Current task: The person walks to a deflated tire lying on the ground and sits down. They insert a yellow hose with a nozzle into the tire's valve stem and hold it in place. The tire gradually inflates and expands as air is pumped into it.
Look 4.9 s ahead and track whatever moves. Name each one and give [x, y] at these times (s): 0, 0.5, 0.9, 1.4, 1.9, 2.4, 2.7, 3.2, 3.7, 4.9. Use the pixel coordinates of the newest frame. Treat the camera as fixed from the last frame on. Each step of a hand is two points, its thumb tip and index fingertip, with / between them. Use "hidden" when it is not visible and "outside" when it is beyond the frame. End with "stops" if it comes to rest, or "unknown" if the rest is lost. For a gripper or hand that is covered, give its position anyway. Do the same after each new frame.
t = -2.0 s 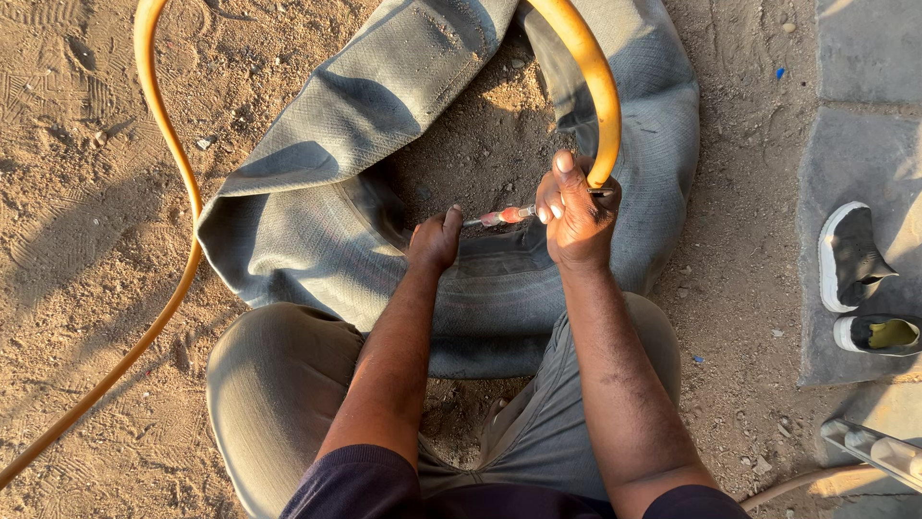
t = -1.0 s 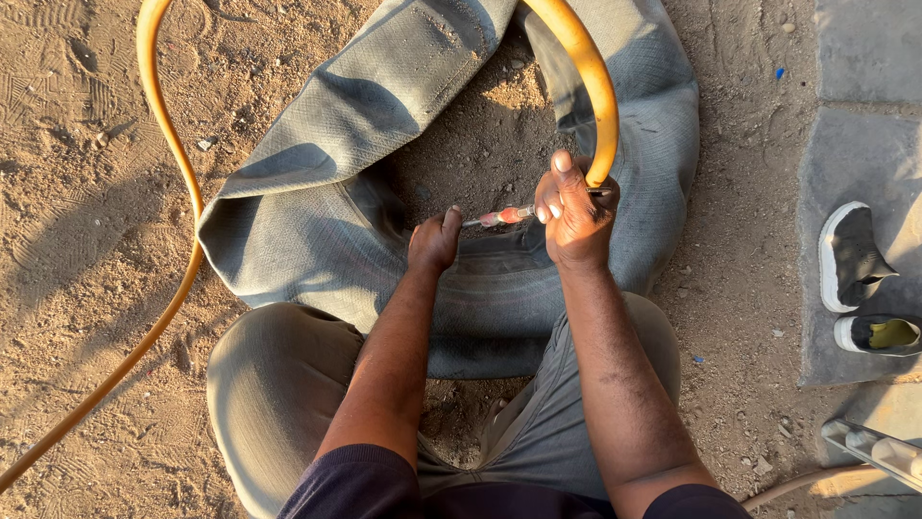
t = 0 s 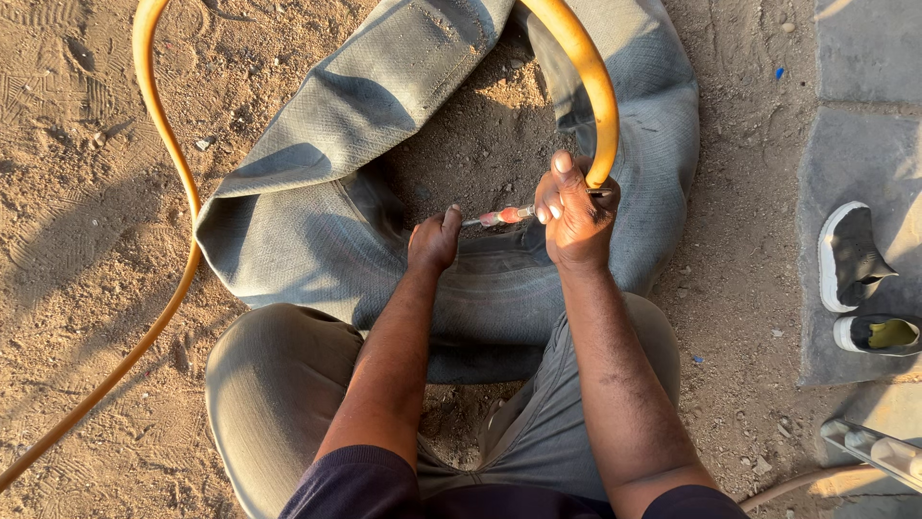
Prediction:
yellow air hose with nozzle: [606, 110] [608, 108] [610, 106] [609, 106] [604, 106] [604, 107] [606, 108] [605, 110] [602, 110] [587, 91]

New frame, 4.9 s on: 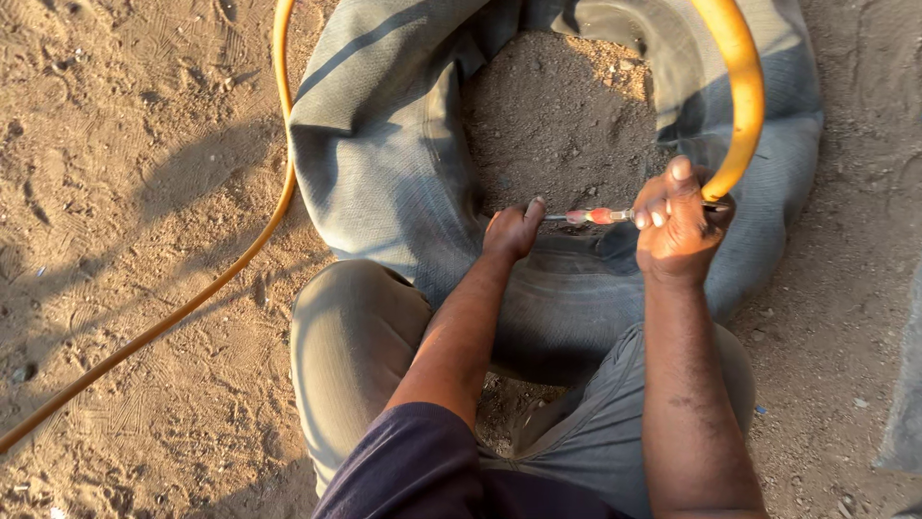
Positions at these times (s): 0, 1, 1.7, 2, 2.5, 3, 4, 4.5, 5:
yellow air hose with nozzle: [748, 104] [765, 111] [748, 87] [741, 106] [757, 124] stops
left hand: [541, 199]/[534, 214] [549, 195]/[542, 212] [551, 179]/[536, 202] [548, 178]/[534, 208] [546, 186]/[532, 214] [545, 193]/[531, 218] stops
right hand: [685, 165]/[681, 194] [699, 165]/[692, 195] [702, 160]/[695, 192] [698, 168]/[692, 202] [706, 172]/[691, 195] [698, 177]/[684, 196] stops

